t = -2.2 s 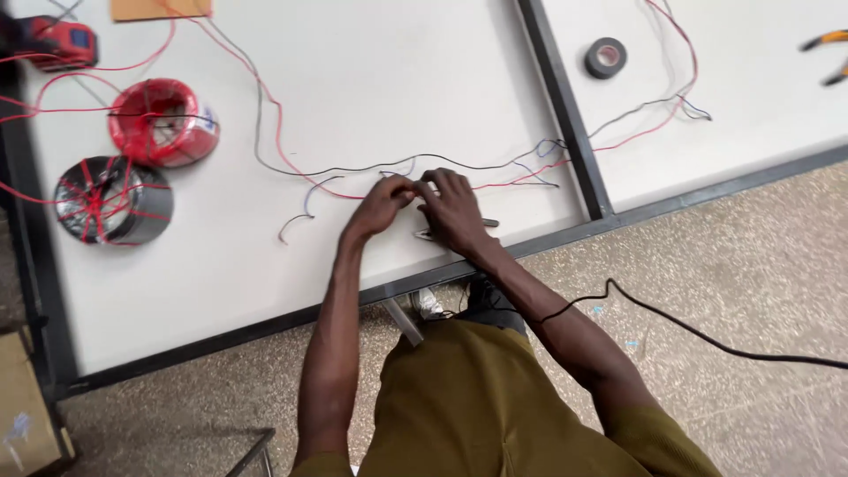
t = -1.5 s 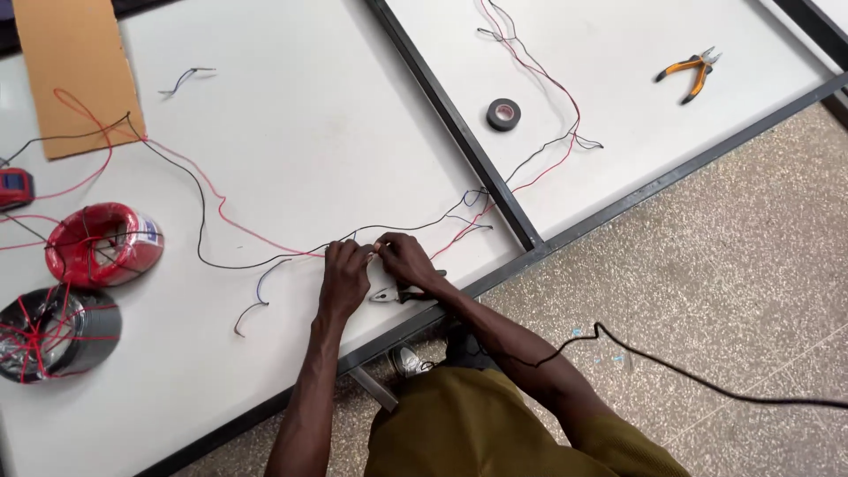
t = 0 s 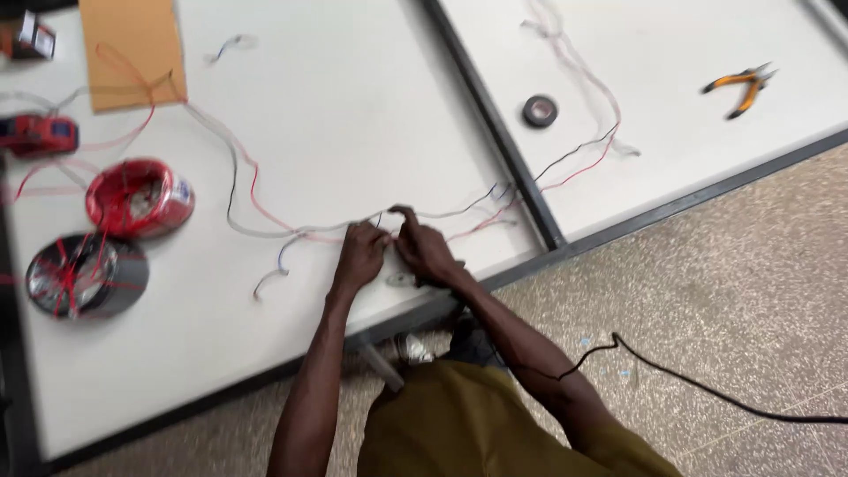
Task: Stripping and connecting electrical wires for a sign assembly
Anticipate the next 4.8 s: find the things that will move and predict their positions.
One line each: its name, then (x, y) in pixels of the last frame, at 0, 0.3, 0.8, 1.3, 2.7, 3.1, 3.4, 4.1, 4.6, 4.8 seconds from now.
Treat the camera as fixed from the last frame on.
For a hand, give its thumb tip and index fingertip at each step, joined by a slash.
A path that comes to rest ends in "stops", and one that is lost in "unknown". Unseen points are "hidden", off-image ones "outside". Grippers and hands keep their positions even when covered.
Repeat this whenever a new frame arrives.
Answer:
right hand: (397, 241)/(394, 211) (396, 238)/(388, 226) (398, 236)/(398, 247) (397, 240)/(395, 235) (393, 225)/(390, 225) (393, 234)/(386, 223) (398, 240)/(390, 229) (399, 235)/(398, 231) (395, 235)/(389, 225) (398, 241)/(394, 234)

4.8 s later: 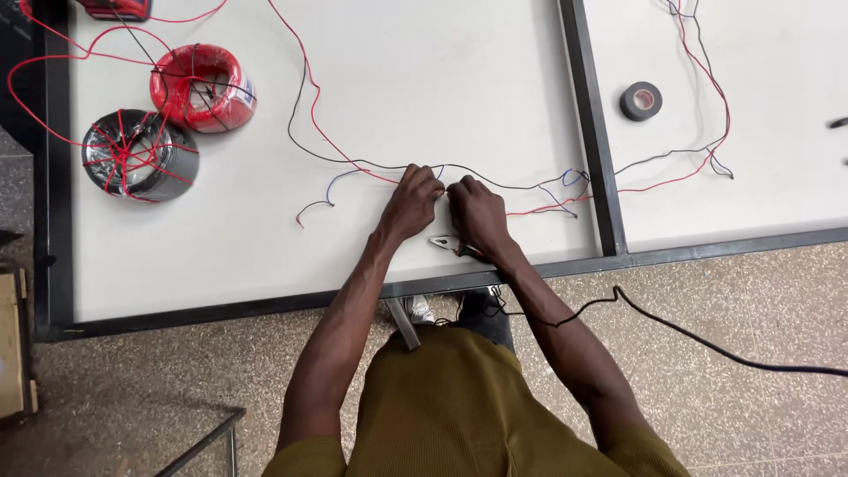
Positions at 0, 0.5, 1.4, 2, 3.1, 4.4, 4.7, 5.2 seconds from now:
orange and black combination pliers: (460, 246) (460, 246) (460, 246) (460, 246) (460, 246) (496, 227) (493, 228) (427, 325)
long red wire: (445, 191) (447, 189) (448, 194) (449, 197) (447, 199) (438, 205) (423, 203) (375, 215)
left hand: (440, 191)/(443, 194) (440, 190)/(444, 193) (446, 192)/(446, 194) (444, 193)/(448, 195) (441, 197)/(443, 183) (400, 200)/(393, 202) (359, 196)/(336, 185) (348, 200)/(361, 205)
right hand: (453, 202)/(451, 193) (454, 192)/(453, 181) (454, 202)/(453, 187) (453, 193)/(452, 202) (464, 212)/(466, 205) (503, 226)/(479, 217) (480, 241)/(474, 222) (417, 343)/(411, 329)

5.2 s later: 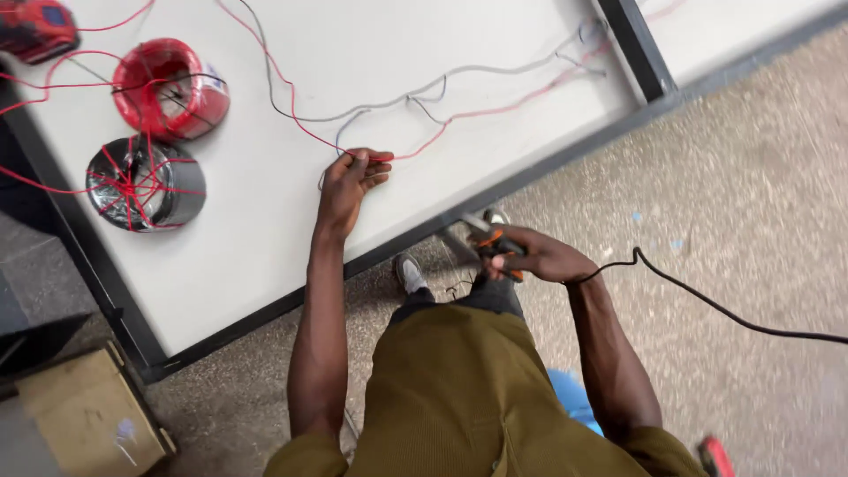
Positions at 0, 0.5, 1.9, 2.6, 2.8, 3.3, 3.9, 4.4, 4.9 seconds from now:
orange and black combination pliers: (492, 242) (397, 168) (332, 203) (329, 207) (335, 202) (336, 186) (369, 177) (420, 203) (420, 203)
long red wire: (395, 158) (374, 161) (338, 161) (334, 170) (338, 173) (329, 170) (337, 160) (342, 161) (337, 175)
short blue and brown wire lead: (338, 143) (338, 143) (338, 143) (338, 143) (338, 143) (338, 143) (338, 143) (338, 143) (326, 158)
left hand: (363, 152)/(377, 153) (346, 159)/(354, 157) (307, 156)/(300, 150) (284, 156)/(304, 153) (288, 155)/(311, 157) (287, 154)/(303, 147) (325, 163)/(324, 142) (327, 163)/(329, 169) (331, 176)/(336, 180)
right hand: (488, 263)/(476, 253) (382, 173)/(388, 151) (326, 211)/(330, 183) (330, 208)/(323, 187) (338, 212)/(329, 198) (329, 191)/(334, 176) (394, 197)/(370, 165) (327, 202)/(334, 198) (327, 175)/(324, 176)

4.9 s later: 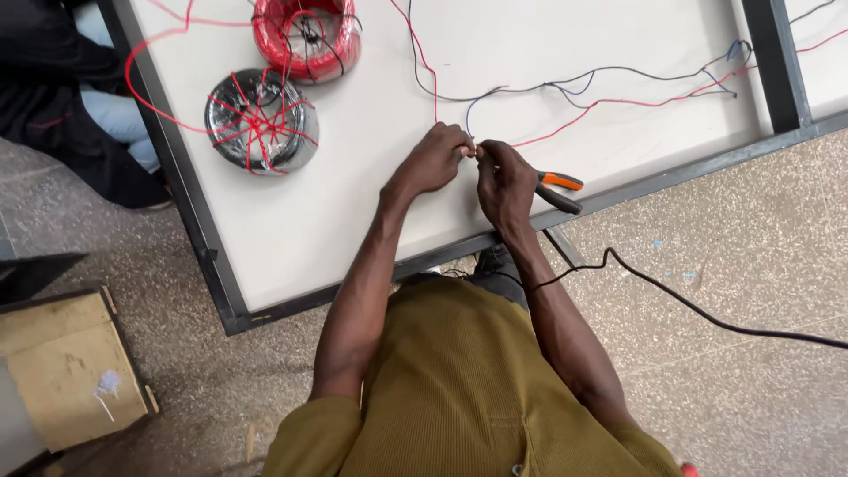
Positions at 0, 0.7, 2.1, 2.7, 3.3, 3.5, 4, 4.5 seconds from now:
long red wire: (476, 150) (482, 160) (487, 167) (481, 176) (487, 161) (477, 156) (485, 181) (490, 176)
short blue and brown wire lead: (469, 130) (473, 118) (458, 145) (459, 162) (491, 163) (490, 166) stops
left hand: (469, 149)/(472, 154) (467, 169)/(477, 143) (476, 168)/(484, 170) (480, 176)/(488, 178) (474, 176)/(487, 176) (469, 169)/(478, 173) (477, 182)/(477, 182) (485, 186)/(487, 188)
right hand: (482, 148)/(479, 148) (487, 164)/(486, 162) (489, 152)/(484, 146) (491, 180)/(479, 180) (491, 158)/(490, 162) (482, 152)/(487, 150) (494, 197)/(488, 186) (498, 176)/(495, 175)

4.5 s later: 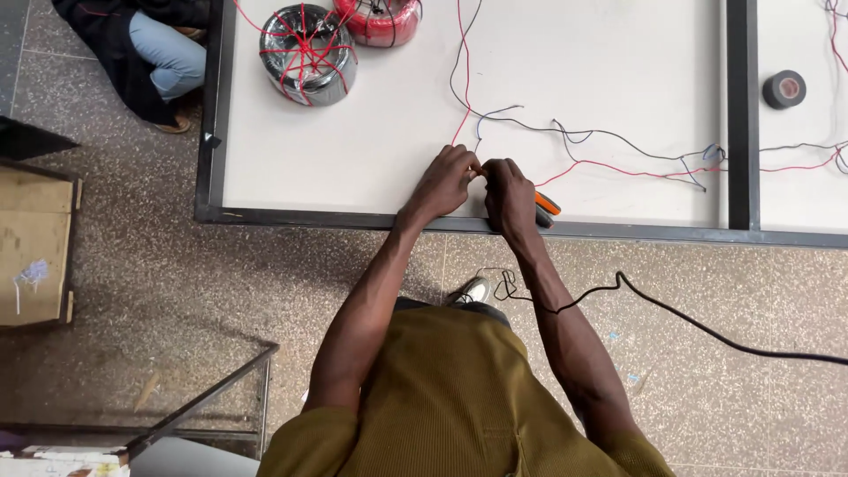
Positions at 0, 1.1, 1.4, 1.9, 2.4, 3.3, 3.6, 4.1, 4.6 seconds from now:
left hand: (474, 176)/(475, 177) (476, 171)/(479, 174) (473, 169)/(480, 173) (466, 173)/(474, 177) (475, 165)/(477, 168) (482, 152)/(480, 163) (487, 152)/(477, 166) (480, 157)/(481, 163) (481, 155)/(485, 154)
right hand: (487, 174)/(485, 171) (486, 176)/(482, 172) (485, 177)/(483, 175) (484, 182)/(485, 170) (489, 161)/(492, 160) (496, 155)/(497, 151) (490, 168)/(495, 164) (490, 172)/(485, 165) (494, 157)/(500, 151)

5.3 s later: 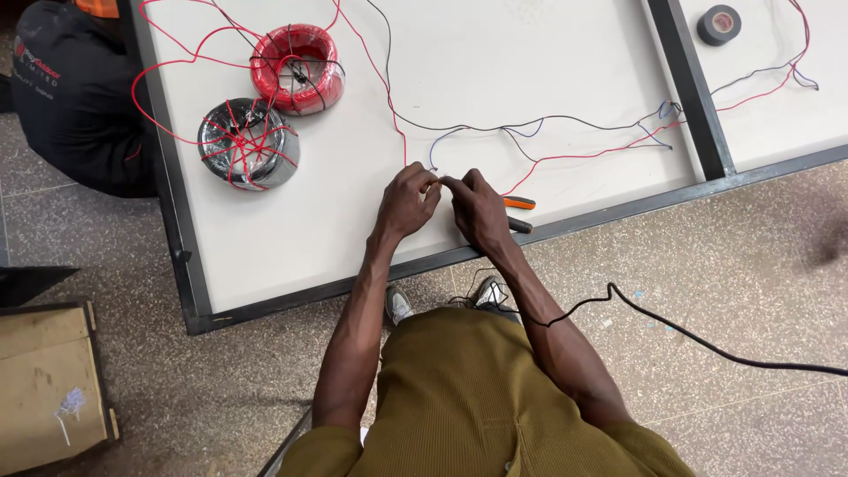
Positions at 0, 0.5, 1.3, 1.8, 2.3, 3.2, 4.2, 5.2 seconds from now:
right hand: (456, 192)/(445, 182) (451, 191)/(442, 190) (452, 195)/(455, 180) (443, 176)/(450, 169) (449, 186)/(444, 180) (444, 189)/(441, 173) (441, 188)/(443, 182) (447, 195)/(449, 177)

